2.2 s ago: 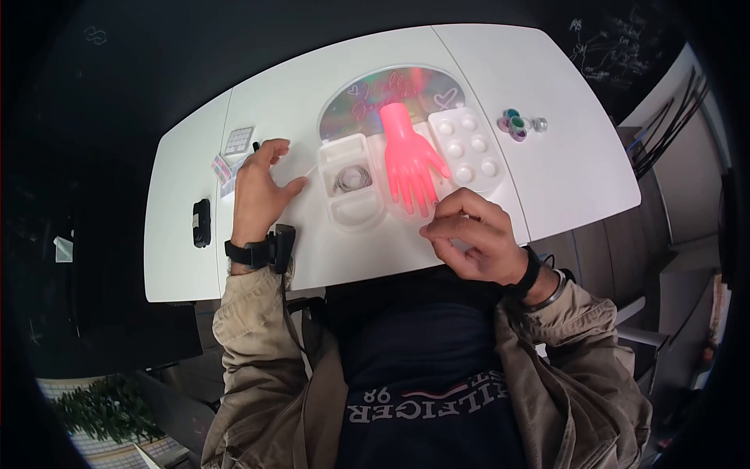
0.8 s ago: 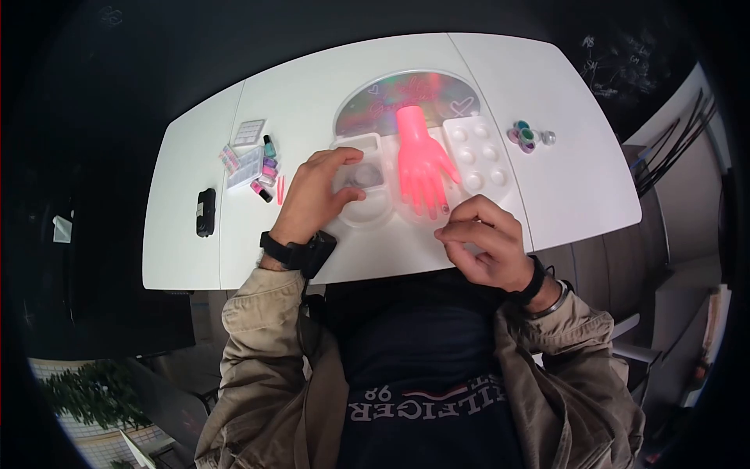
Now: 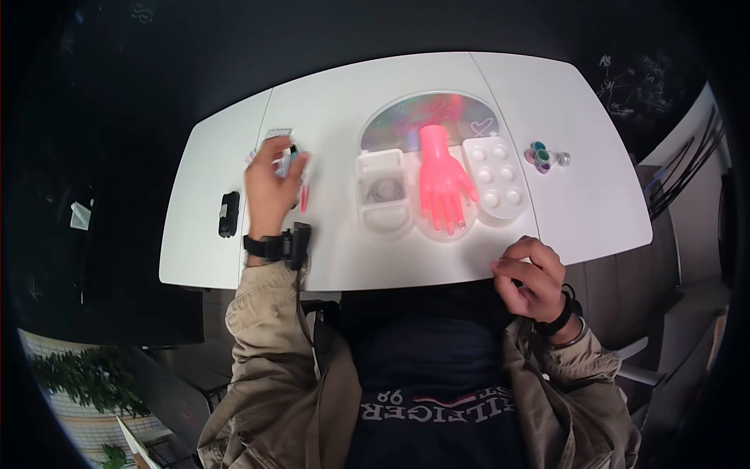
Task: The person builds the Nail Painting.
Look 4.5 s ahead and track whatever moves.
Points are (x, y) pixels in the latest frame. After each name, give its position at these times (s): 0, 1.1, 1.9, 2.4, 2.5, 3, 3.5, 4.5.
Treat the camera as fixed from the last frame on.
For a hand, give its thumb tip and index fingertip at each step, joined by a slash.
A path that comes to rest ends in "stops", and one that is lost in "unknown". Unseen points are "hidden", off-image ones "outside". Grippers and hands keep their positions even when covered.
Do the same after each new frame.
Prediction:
long clear tray of false nails: hidden (299, 130) (393, 147) (412, 154) stops
small clear tray of false nails: (279, 134) (279, 134) (279, 134) (279, 134) (279, 134) (279, 136) (271, 111) (382, 139)
left hand: (304, 157)/(288, 143) (280, 141)/(256, 124) (348, 148)/(369, 130) (282, 121)/(271, 99) (270, 122)/(260, 108) (284, 147)/(268, 134) (264, 114)/(260, 99) (362, 142)/(360, 134)
right hand: (498, 265)/(496, 265) (496, 261)/(492, 259) (494, 264)/(489, 263) (507, 260)/(505, 258) (511, 258)/(509, 256) (509, 256)/(506, 255) (507, 258)/(506, 257) (502, 258)/(499, 257)

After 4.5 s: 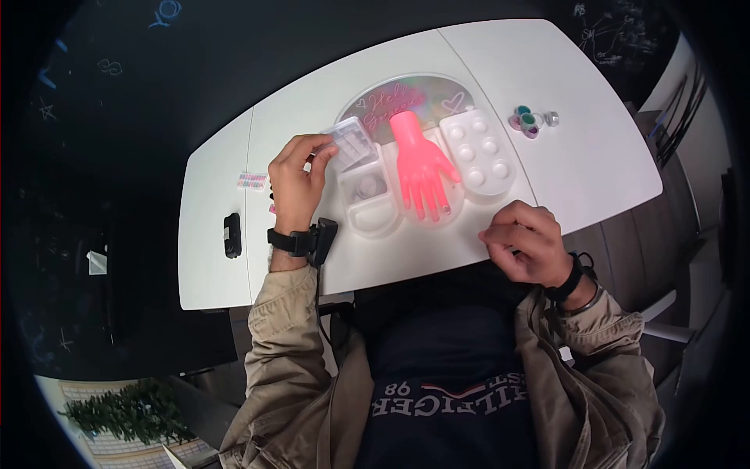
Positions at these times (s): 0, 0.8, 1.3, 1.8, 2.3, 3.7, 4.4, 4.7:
colorful nail sticker sheet: (252, 181) (252, 181) (252, 181) (252, 181) (248, 176) (318, 129) (340, 145) (335, 144)
left hand: (333, 145)/(329, 138) (334, 158)/(348, 145) (284, 155)/(283, 144) (245, 173)/(231, 169) (233, 173)/(221, 166) (300, 131)/(299, 126) (328, 143)/(329, 134) (267, 139)/(264, 132)

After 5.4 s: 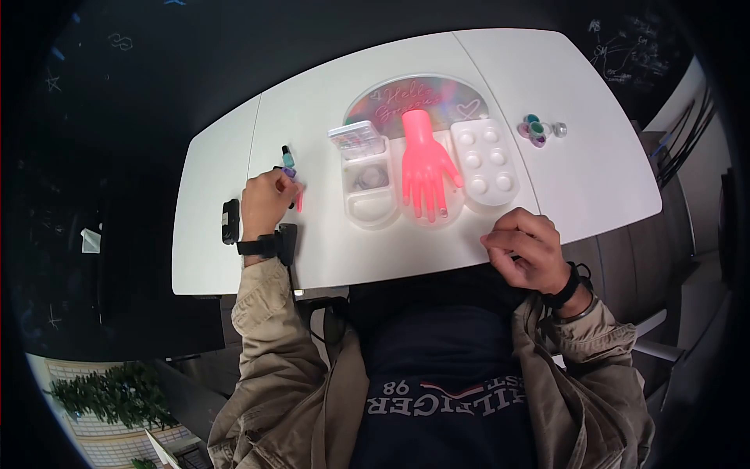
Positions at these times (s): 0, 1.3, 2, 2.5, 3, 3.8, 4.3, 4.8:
pair of pink manicure sticks: (300, 199) (331, 165) (347, 154) stops
pink nail polish bottle: (282, 199) (282, 199) (282, 199) (282, 199) (282, 199) (281, 203) (282, 174) (286, 176)
left hand: (295, 185)/(287, 188) (329, 167)/(331, 156) (331, 157)/(338, 150) (332, 166)/(348, 154) (264, 160)/(265, 152) (280, 208)/(285, 194) (279, 177)/(276, 168) (282, 172)/(270, 154)

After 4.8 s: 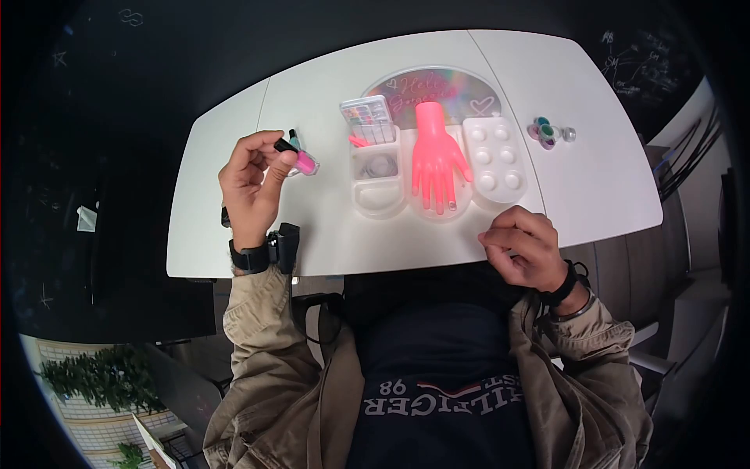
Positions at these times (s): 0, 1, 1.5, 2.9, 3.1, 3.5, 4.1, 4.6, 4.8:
pink nail polish bottle: (298, 157) (359, 190) stops
magenta-pink nail polish bottle: (290, 163) (290, 163) (290, 163) (374, 188) stops
purple nail polish bottle: (292, 153) (292, 153) (292, 153) (292, 153) (292, 153) (293, 153) (294, 152) (309, 126) (362, 158)
left hand: (292, 153)/(281, 133) (363, 192)/(348, 179) (277, 168)/(273, 167) (372, 194)/(373, 173) (369, 192)/(370, 172) (317, 161)/(313, 149) (290, 161)/(285, 154) (303, 133)/(297, 119) (349, 163)/(352, 140)
right hand: (490, 240)/(484, 238) (498, 246)/(492, 244) (500, 251)/(495, 250) (488, 239)/(482, 240) (488, 236)/(482, 236) (486, 237)/(480, 238) (489, 237)/(486, 237) (497, 239)/(491, 238) (497, 239)/(492, 239)

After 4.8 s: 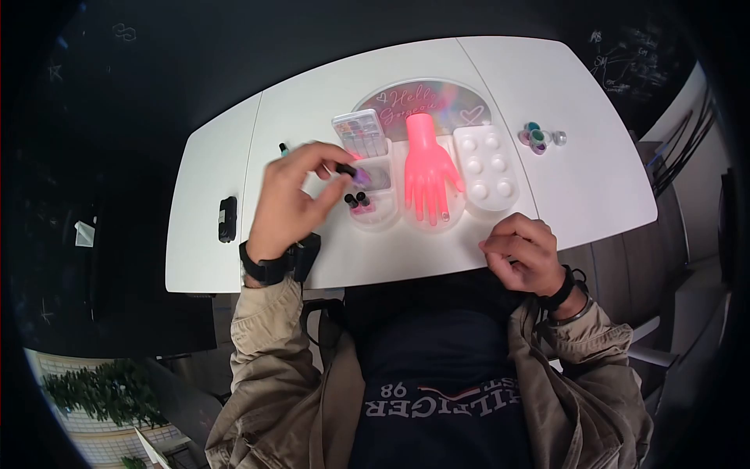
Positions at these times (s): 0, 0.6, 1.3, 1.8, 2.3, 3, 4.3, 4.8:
purple nail polish bottle: (354, 174) (374, 199) stops
teal nail polish bottle: (284, 149) (284, 149) (283, 156) (302, 122) (378, 190) (385, 196) stops
clear nail polish bottle: (290, 192) (290, 192) (290, 192) (290, 192) (290, 192) (290, 192) (286, 192) (311, 180)
left hand: (341, 179)/(344, 156) (367, 197)/(370, 177) (284, 148)/(273, 145) (284, 113)/(289, 104) (380, 181)/(364, 174) (393, 198)/(374, 186) (285, 202)/(275, 192) (311, 186)/(300, 173)

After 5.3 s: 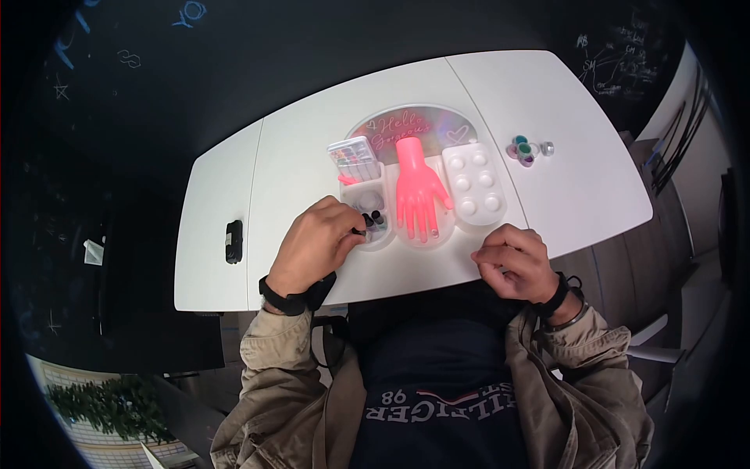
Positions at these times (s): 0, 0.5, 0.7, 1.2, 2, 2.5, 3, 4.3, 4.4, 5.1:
green glitter pot: (524, 149) (524, 149) (524, 149) (524, 149) (524, 148) (525, 147) (519, 135) (466, 180) stops
left hand: (359, 240)/(358, 227) (361, 238)/(356, 227) (361, 232)/(354, 222) (309, 181)/(307, 181) (289, 171)/(301, 175) (289, 173)/(300, 177) unknown
right hand: (483, 256)/(477, 257) (482, 257)/(477, 257) (482, 257)/(478, 257) (487, 244)/(482, 241) (517, 134)/(520, 113) (513, 151)/(519, 137) (514, 147)/(511, 125) (512, 153)/(510, 140) (522, 153)/(522, 141) (522, 163)/(525, 154)

